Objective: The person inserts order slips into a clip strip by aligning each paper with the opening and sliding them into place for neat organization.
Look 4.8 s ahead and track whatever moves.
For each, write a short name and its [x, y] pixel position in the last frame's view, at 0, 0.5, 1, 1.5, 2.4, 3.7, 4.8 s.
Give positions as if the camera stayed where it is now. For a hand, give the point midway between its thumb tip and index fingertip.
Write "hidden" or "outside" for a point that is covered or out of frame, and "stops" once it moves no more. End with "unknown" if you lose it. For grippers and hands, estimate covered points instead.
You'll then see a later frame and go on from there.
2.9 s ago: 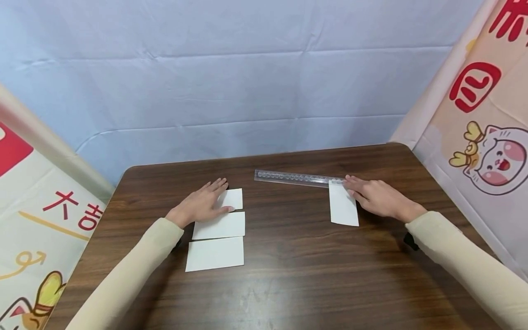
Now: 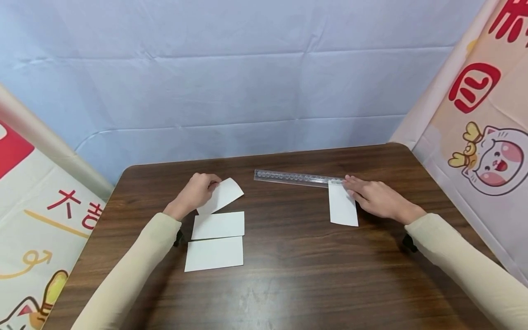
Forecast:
white paper order slip: [220, 197] [225, 188] [233, 180] [241, 184] [243, 190] stops
left hand: [226, 184] [229, 174] [231, 166] [237, 172] [239, 180] stops

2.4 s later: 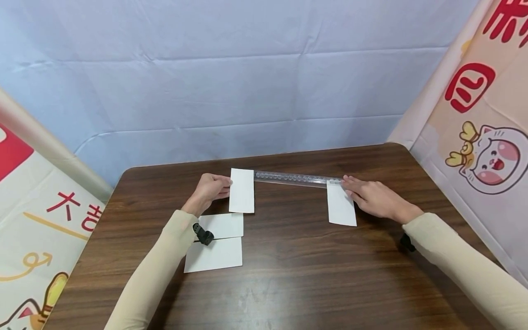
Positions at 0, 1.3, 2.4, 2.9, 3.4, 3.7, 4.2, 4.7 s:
white paper order slip: [242, 191] [242, 193] [244, 193] [246, 193] [247, 192] [248, 192] [251, 193] [253, 193]
left hand: [238, 181] [238, 183] [241, 183] [243, 183] [245, 182] [246, 182] [249, 182] [252, 182]

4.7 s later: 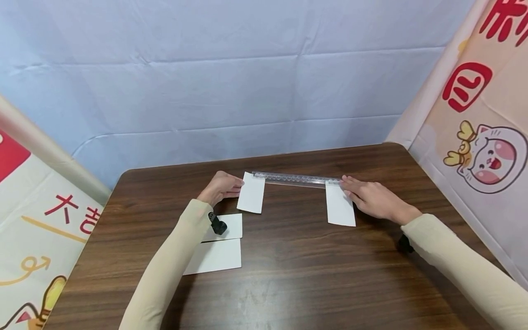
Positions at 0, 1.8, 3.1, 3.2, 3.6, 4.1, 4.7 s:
white paper order slip: [252, 193] [260, 193] [267, 192] [268, 193] [270, 193] [274, 193] [279, 194]
left hand: [250, 182] [259, 183] [266, 183] [267, 183] [269, 183] [273, 183] [278, 184]

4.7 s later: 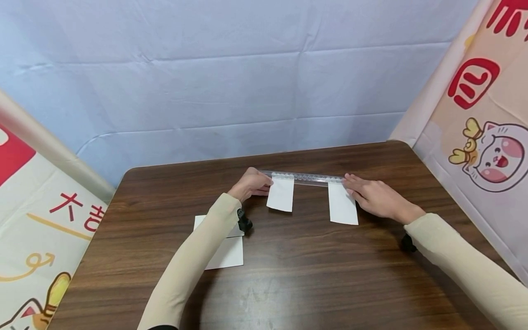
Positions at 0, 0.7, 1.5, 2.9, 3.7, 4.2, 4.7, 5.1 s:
white paper order slip: [281, 192] [286, 193] [291, 195] [297, 194] [301, 193] [305, 195] [309, 197] [311, 196]
left hand: [280, 182] [284, 183] [288, 183] [294, 183] [298, 183] [302, 184] [306, 186] [307, 186]

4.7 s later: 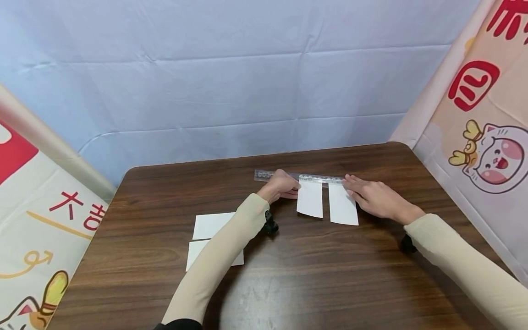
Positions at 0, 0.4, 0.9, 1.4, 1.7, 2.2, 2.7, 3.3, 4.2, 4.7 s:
left hand: [307, 187] [308, 186] [310, 187] [313, 187] [313, 186] [313, 187] [312, 188] [311, 190] [293, 196] [275, 203]

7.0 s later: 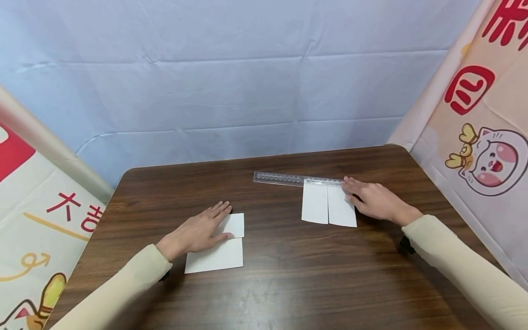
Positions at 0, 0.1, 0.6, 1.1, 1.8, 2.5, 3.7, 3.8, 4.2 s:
white paper order slip: [219, 227] [219, 227] [219, 227] [219, 227] [218, 226] [219, 225] [221, 220] [222, 219] [224, 211]
left hand: [238, 220] [238, 220] [238, 220] [238, 221] [238, 222] [231, 218] [232, 206] [232, 205] [232, 196]

